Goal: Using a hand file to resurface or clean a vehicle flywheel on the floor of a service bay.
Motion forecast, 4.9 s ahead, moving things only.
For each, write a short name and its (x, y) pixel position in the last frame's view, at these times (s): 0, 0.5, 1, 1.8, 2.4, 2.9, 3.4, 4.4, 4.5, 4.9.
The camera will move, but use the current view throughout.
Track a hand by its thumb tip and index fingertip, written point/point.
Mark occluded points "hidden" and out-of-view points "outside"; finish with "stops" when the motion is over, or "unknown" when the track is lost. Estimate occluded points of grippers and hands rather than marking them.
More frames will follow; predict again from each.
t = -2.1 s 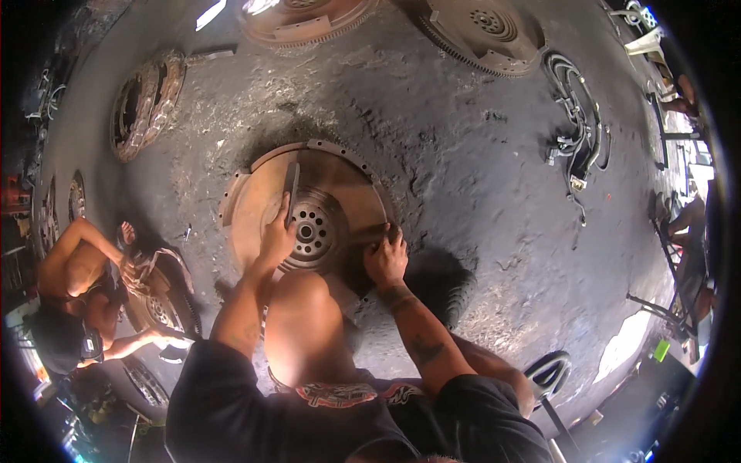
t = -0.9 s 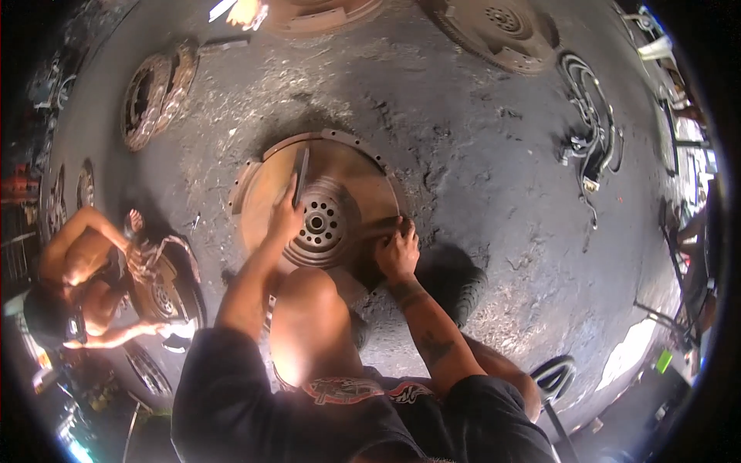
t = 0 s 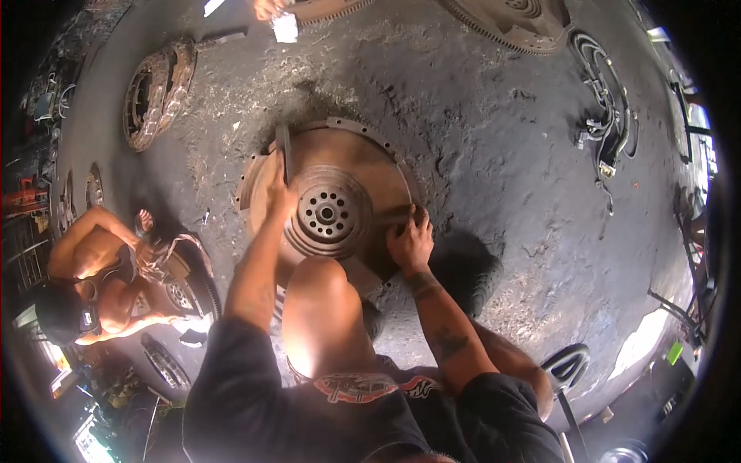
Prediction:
flat metal hand file: (285, 155) (301, 184) (341, 218) (324, 206) (303, 206) (302, 153) (303, 131) (303, 135) (303, 142) (312, 144)
left hand: (296, 182)/(281, 153) (308, 204)/(295, 176) (333, 243)/(335, 212) (335, 166)/(313, 142) (310, 227)/(300, 207) (296, 176)/(287, 154) (304, 150)/(298, 126) (306, 156)/(295, 137) (308, 160)/(297, 140) (312, 160)/(303, 137)

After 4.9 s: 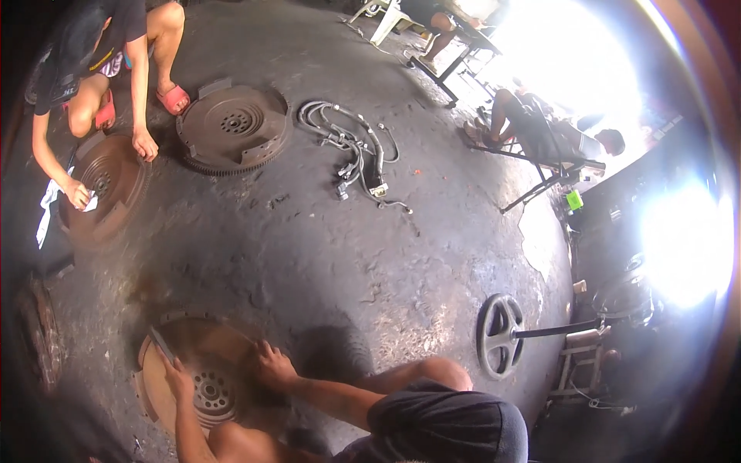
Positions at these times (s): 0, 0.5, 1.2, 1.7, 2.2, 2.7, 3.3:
left hand: (170, 358)/(153, 344) (167, 357)/(149, 341) (176, 357)/(159, 342) (178, 348)/(159, 335) (181, 352)/(164, 338) (167, 360)/(149, 344) (177, 376)/(158, 356)

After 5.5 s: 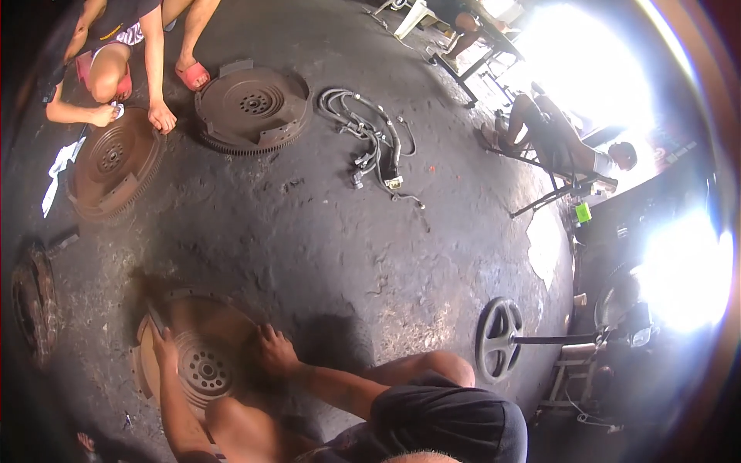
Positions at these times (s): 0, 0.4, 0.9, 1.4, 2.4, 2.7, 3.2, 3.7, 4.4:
flat metal hand file: (156, 321) (155, 315) (163, 324) (175, 330) (168, 320) (159, 320) (182, 348) (170, 323) (178, 325)
left hand: (171, 333)/(154, 317) (165, 330)/(151, 318) (171, 334)/(154, 320) (180, 344)/(164, 324) (181, 337)/(164, 318) (176, 342)/(157, 322) (190, 356)/(172, 335) (187, 342)/(168, 320) (190, 340)/(174, 327)

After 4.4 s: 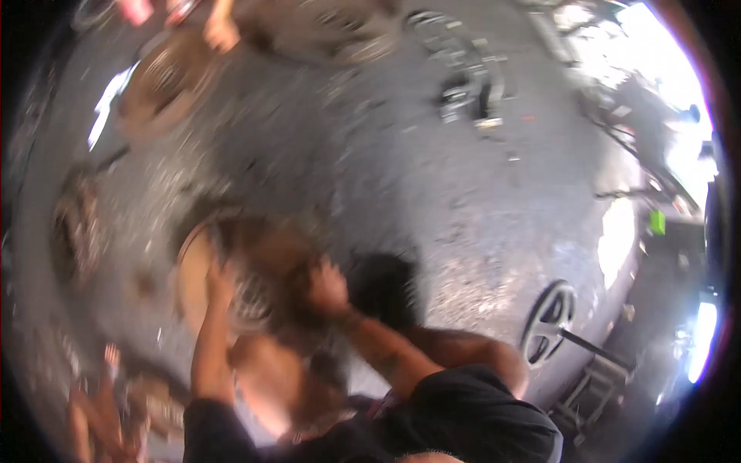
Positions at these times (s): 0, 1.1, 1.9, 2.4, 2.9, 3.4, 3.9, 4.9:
flat metal hand file: (217, 248) (192, 248) (195, 269) (197, 297) (186, 277) (204, 280) (219, 306) (218, 271)
left hand: (227, 264)/(212, 250) (205, 265)/(188, 248) (202, 284)/(184, 266) (204, 311)/(189, 290) (196, 307)/(183, 283) (214, 310)/(203, 286) (226, 326)/(218, 303) (219, 287)/(217, 258)

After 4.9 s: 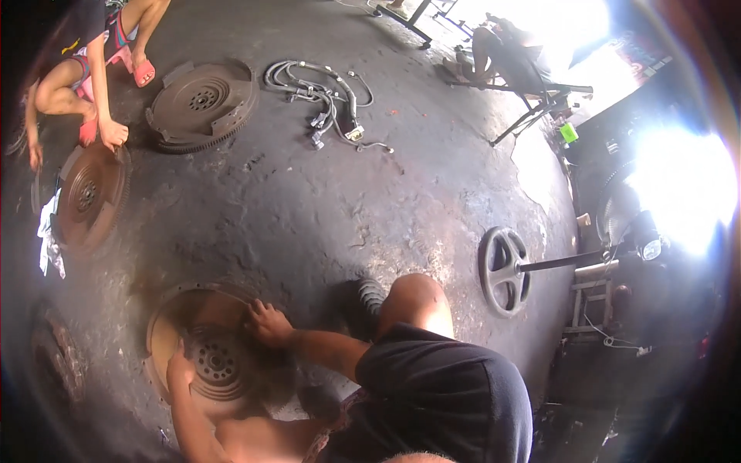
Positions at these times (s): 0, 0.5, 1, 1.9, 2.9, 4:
flat metal hand file: (186, 346) (206, 343) (207, 345) (209, 317) (216, 325) (220, 311)
left hand: (192, 360)/(181, 335) (224, 353)/(200, 341) (223, 354)/(200, 346) (222, 321)/(210, 318) (222, 332)/(209, 327) (228, 325)/(226, 327)
right hand: (252, 325)/(253, 304) (250, 324)/(253, 305) (242, 290)/(247, 270) unknown

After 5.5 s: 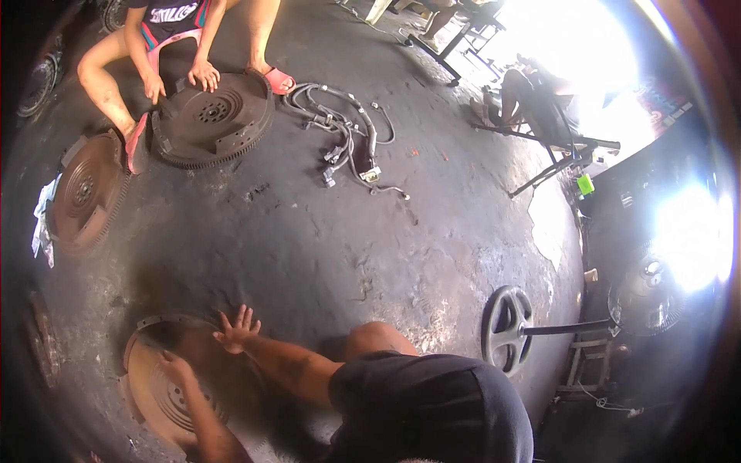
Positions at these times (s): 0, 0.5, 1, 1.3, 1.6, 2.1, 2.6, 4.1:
flat metal hand file: (155, 346) (173, 363) (165, 353) (177, 345) (187, 338) (162, 341) (164, 335) (191, 340)
left hand: (167, 354)/(159, 354) (181, 365)/(167, 363) (179, 357)/(169, 355) (180, 348)/(170, 345) (181, 340)/(191, 340) (185, 338)/(181, 341) (173, 330)/(176, 333) (186, 334)/(170, 338)

